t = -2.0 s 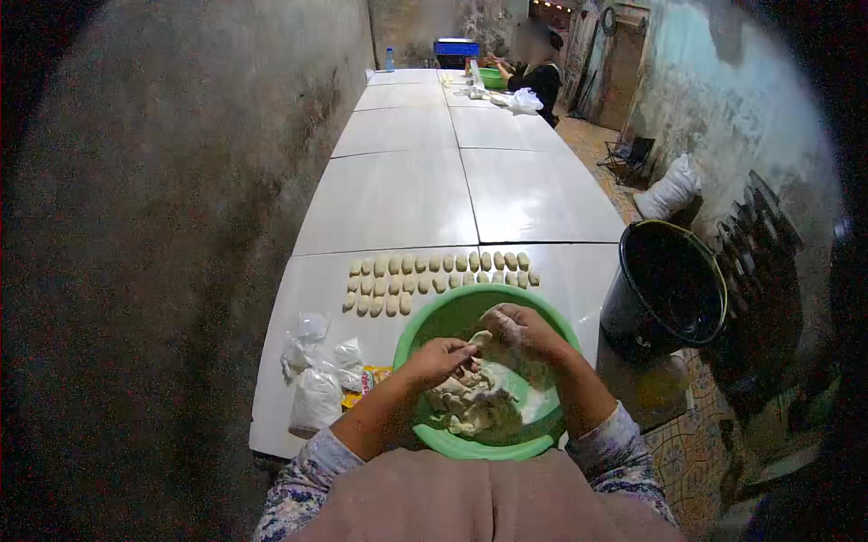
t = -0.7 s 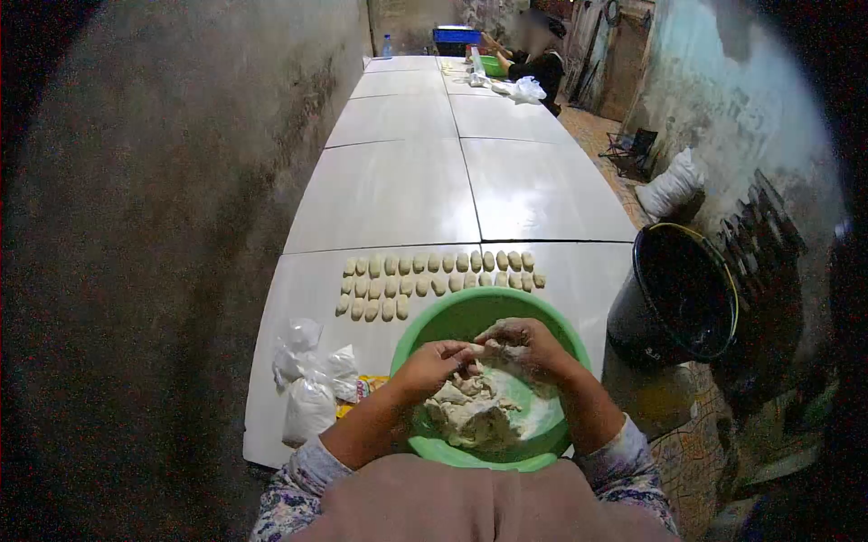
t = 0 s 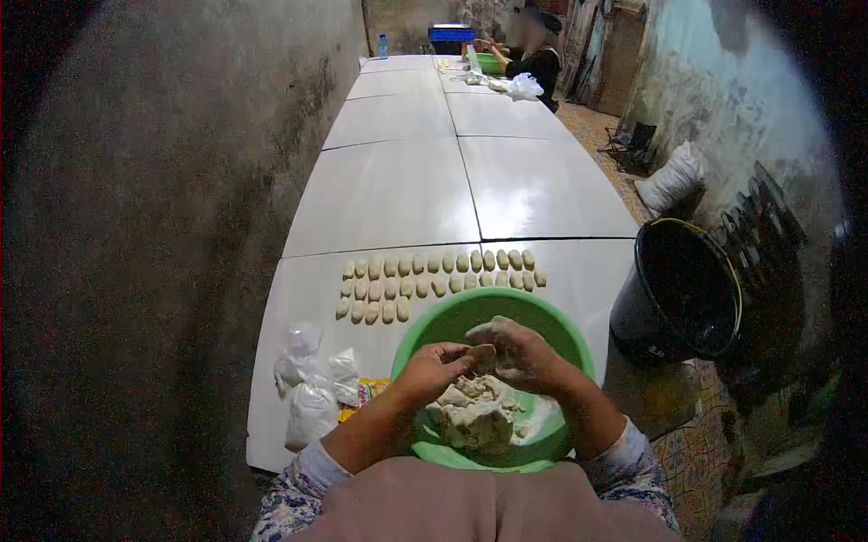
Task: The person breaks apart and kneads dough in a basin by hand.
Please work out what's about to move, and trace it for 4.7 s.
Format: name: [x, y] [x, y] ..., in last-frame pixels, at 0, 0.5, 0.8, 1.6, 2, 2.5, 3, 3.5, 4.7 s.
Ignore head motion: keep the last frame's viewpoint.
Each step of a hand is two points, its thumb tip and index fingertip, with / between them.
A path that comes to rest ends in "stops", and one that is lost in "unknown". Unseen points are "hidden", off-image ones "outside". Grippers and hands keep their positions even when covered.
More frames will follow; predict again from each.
small oval dough piece: [481, 356] [478, 354] [482, 348] [483, 345] [557, 272] [553, 264] [556, 252] [545, 260] [545, 260]
green plastic basin: [492, 381] [492, 381] [492, 381] [492, 381] [484, 368] [463, 353] [465, 355] [503, 389] [502, 383]
left hand: [478, 354]/[476, 354] [480, 354]/[479, 358] [479, 351]/[480, 358] [474, 346]/[480, 352] [490, 368]/[493, 361] [479, 430]/[490, 419] [480, 453]/[491, 441] [493, 481]/[497, 472] [478, 279]/[486, 279]
right hand: [482, 362]/[477, 343] [493, 331]/[488, 332] [495, 331]/[485, 334] [485, 344]/[486, 334] [567, 265]/[572, 253] [555, 252]/[561, 247] [558, 237]/[558, 237] [528, 297]/[526, 289] [474, 392]/[469, 379]

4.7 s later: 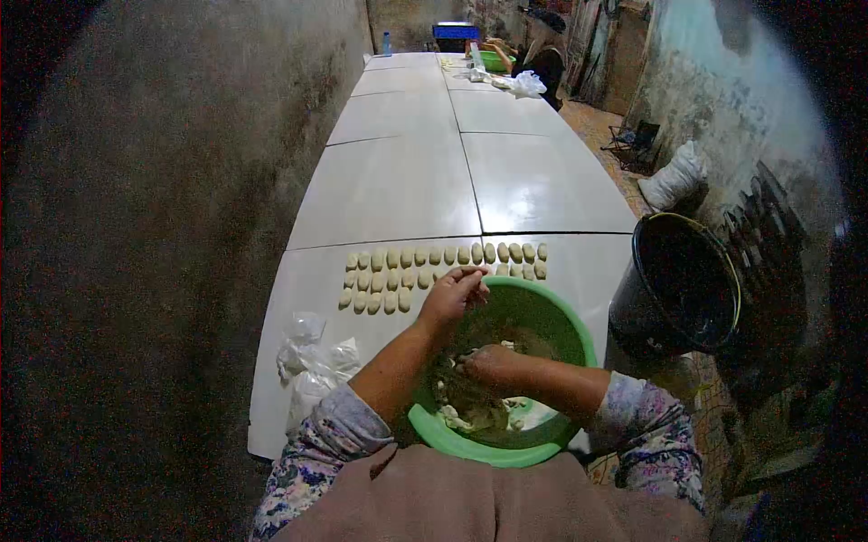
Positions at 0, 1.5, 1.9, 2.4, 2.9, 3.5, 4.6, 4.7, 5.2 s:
small dough lump: hidden hidden [483, 339] [486, 325] [495, 320] [498, 327] [497, 307] [494, 312] [501, 321]
left hand: [477, 268]/[485, 269] [494, 291]/[495, 293] [494, 294]/[493, 297] [495, 297]/[494, 300] [497, 321]/[499, 315] [489, 337]/[490, 331] [484, 295]/[495, 306] [488, 290]/[498, 312] [490, 327]/[488, 324]
right hand: [473, 381]/[468, 368] [481, 389]/[467, 380] [487, 344]/[475, 330] [494, 336]/[491, 330] [506, 310]/[502, 315] [506, 349]/[498, 335] [505, 309]/[502, 309] [508, 306]/[502, 309] [501, 328]/[506, 314]

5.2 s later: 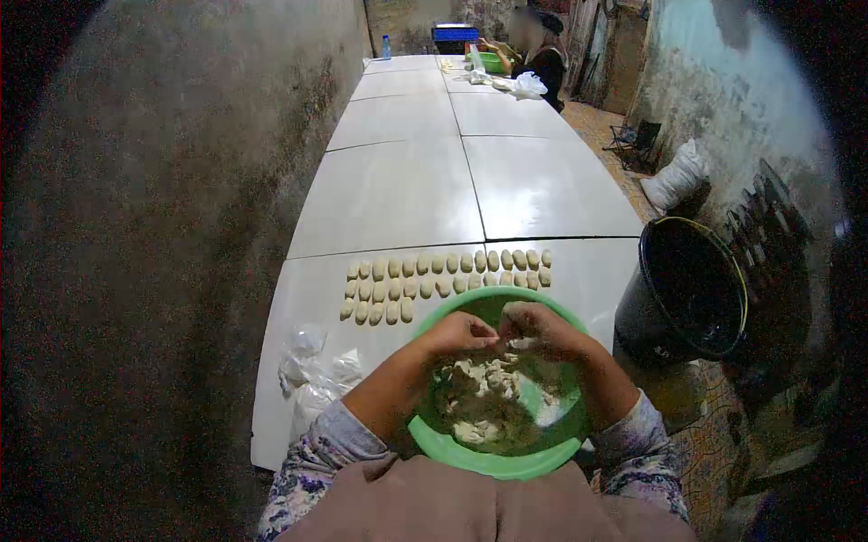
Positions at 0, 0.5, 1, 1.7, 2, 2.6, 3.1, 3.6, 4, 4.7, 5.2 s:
small dough lump: [506, 333] [510, 341] [515, 316] [501, 315] [508, 311] [505, 310] [509, 308] [496, 313] [505, 314] [497, 309] [493, 316]
left hand: [494, 338]/[492, 335] [488, 350]/[487, 344] [489, 356]/[502, 355] [493, 316]/[501, 310] [498, 311]/[507, 307] [495, 308]/[509, 309] [501, 309]/[513, 306] [492, 302]/[507, 309] [506, 313]/[515, 316] [499, 308]/[510, 303] [487, 328]/[508, 318]
right hand: [506, 340]/[510, 326] [520, 355]/[513, 343] [508, 311]/[516, 327] [505, 314]/[501, 304] [515, 323]/[505, 301] [510, 314]/[509, 301] [513, 318]/[508, 299] [504, 330]/[489, 303] [511, 322]/[506, 302] [515, 327]/[507, 297] [507, 326]/[496, 298]

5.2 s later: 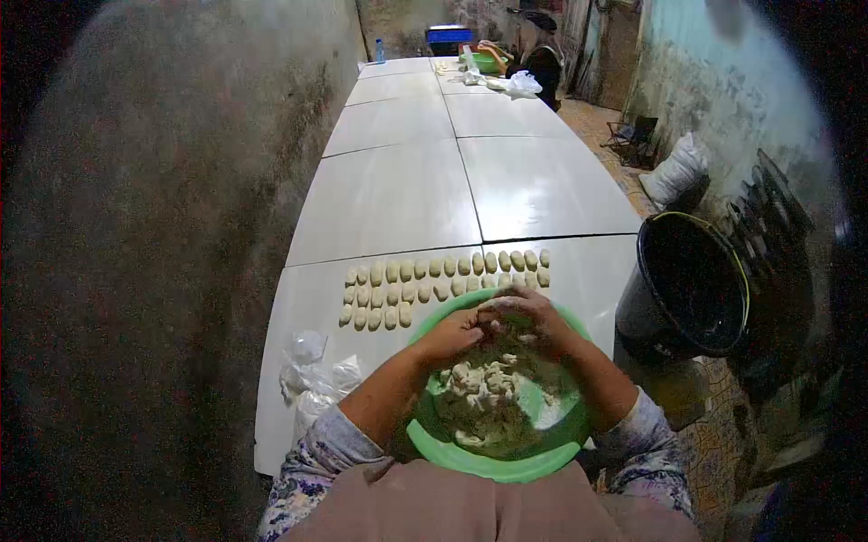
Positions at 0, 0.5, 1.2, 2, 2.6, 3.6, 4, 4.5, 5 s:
left hand: [484, 331]/[505, 321] [493, 312]/[498, 321] [485, 310]/[491, 321] [497, 313]/[506, 316] [497, 318]/[505, 322] [489, 304]/[493, 301] [485, 302]/[494, 299] [496, 311]/[499, 309] [491, 317]/[494, 313]
right hand: [504, 329]/[492, 302] [510, 315]/[503, 292] [504, 307]/[496, 295] [509, 307]/[506, 302] [504, 312]/[501, 306] [505, 313]/[501, 304] [507, 311]/[503, 297] [515, 306]/[514, 295] [504, 320]/[509, 315]

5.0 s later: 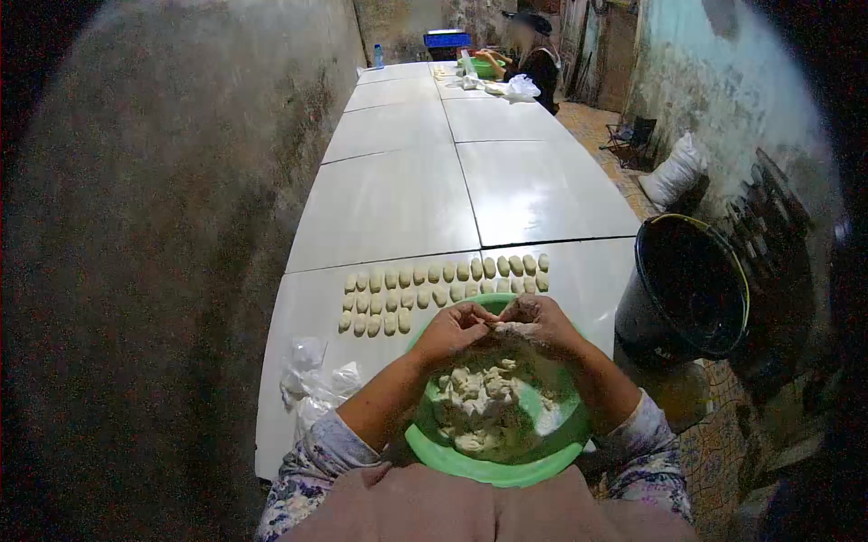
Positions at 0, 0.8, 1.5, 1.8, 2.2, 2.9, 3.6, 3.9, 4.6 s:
small dough lump: [496, 327] [484, 313] [496, 309] [490, 314] [488, 319] [493, 319] [497, 321] stops
left hand: [489, 323]/[492, 318] [483, 307]/[483, 291] [489, 316]/[493, 306] [488, 311]/[491, 312] [489, 312]/[501, 316] [492, 324]/[497, 325] [489, 315]/[493, 322] [489, 323]/[495, 326] [493, 330]/[494, 332]
right hand: [501, 326]/[507, 320] [500, 328]/[497, 305] [512, 302]/[507, 298] [500, 318]/[494, 305] [503, 317]/[495, 312] [502, 315]/[494, 307] [502, 321]/[501, 311] [500, 327]/[502, 318] [500, 324]/[500, 323]

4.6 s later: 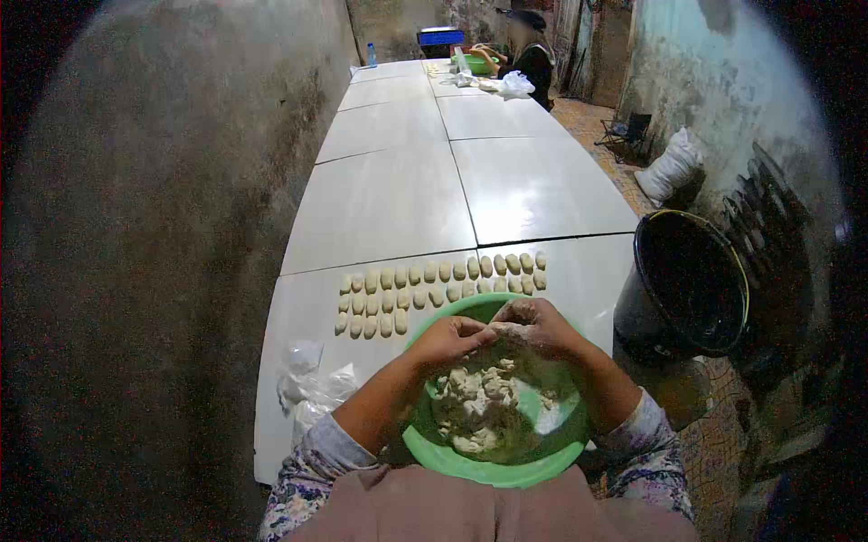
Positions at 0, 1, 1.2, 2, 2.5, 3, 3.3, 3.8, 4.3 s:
left hand: [490, 330]/[492, 333] [488, 319]/[485, 338] [492, 324]/[495, 338] [490, 323]/[497, 336] [495, 331]/[495, 344] [493, 327]/[494, 341] [489, 322]/[505, 334] [491, 319]/[493, 335] [481, 310]/[492, 329]
right hand: [498, 324]/[498, 324] [497, 324]/[488, 307] [497, 338]/[489, 320] [502, 329]/[497, 318] [499, 322]/[498, 323] [499, 320]/[492, 330] [512, 304]/[496, 333] [502, 314]/[494, 329] [504, 339]/[500, 308]

